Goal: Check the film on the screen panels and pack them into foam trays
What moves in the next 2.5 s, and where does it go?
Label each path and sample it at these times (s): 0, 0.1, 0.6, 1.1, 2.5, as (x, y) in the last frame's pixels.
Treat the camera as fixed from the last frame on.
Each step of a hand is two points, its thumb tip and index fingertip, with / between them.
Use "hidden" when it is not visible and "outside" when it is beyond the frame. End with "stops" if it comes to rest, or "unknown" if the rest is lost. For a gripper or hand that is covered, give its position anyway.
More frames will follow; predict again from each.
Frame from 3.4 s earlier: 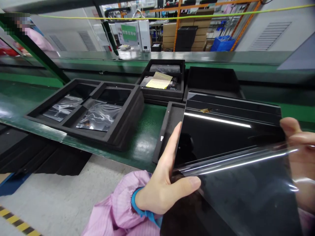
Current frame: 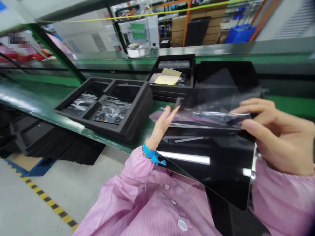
black screen panel with clear film: (212, 134) (192, 139) (112, 95) (118, 104) (118, 104)
black screen panel with clear film: (245, 147) (245, 147) (245, 147) (255, 151) (215, 146)
left hand: (163, 101)/(161, 91) (148, 94)/(139, 78) (118, 104)/(128, 81) (164, 117)/(165, 109) (195, 144)/(183, 121)
right hand: (237, 122)/(248, 134) (232, 128)/(232, 130) (228, 117)/(233, 114) (234, 111)/(236, 114) (224, 129)/(227, 134)

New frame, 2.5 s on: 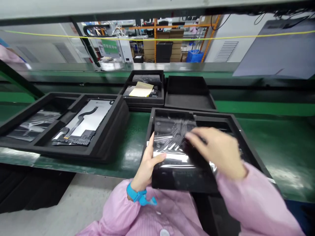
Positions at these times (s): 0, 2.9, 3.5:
black screen panel with clear film: (181, 151) (173, 159) (192, 135)
left hand: (168, 152)/(157, 130) (151, 166)/(137, 136) (148, 130)/(146, 112)
right hand: (188, 134)/(191, 137) (188, 201)/(175, 188) (189, 110)/(199, 121)

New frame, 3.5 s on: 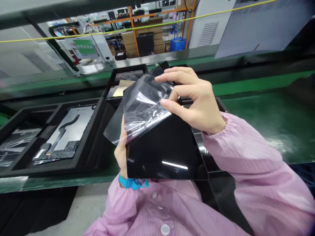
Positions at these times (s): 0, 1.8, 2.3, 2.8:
black screen panel with clear film: (162, 128) outside outside outside
left hand: (129, 130)/(124, 111) outside unknown

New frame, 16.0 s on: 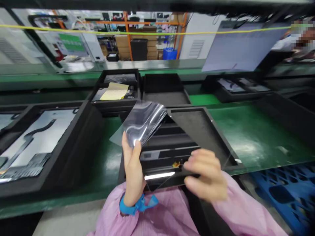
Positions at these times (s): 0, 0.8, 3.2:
black foam tray holding two panels: (237, 87) (235, 84) (253, 115)
right hand: (185, 173)/(179, 182) (225, 91)/(221, 94) unknown

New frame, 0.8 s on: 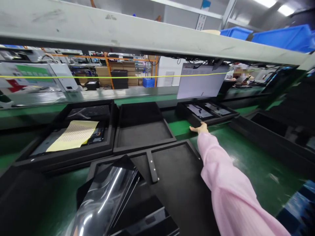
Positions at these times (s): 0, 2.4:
black foam tray holding two panels: (207, 111) (234, 146)

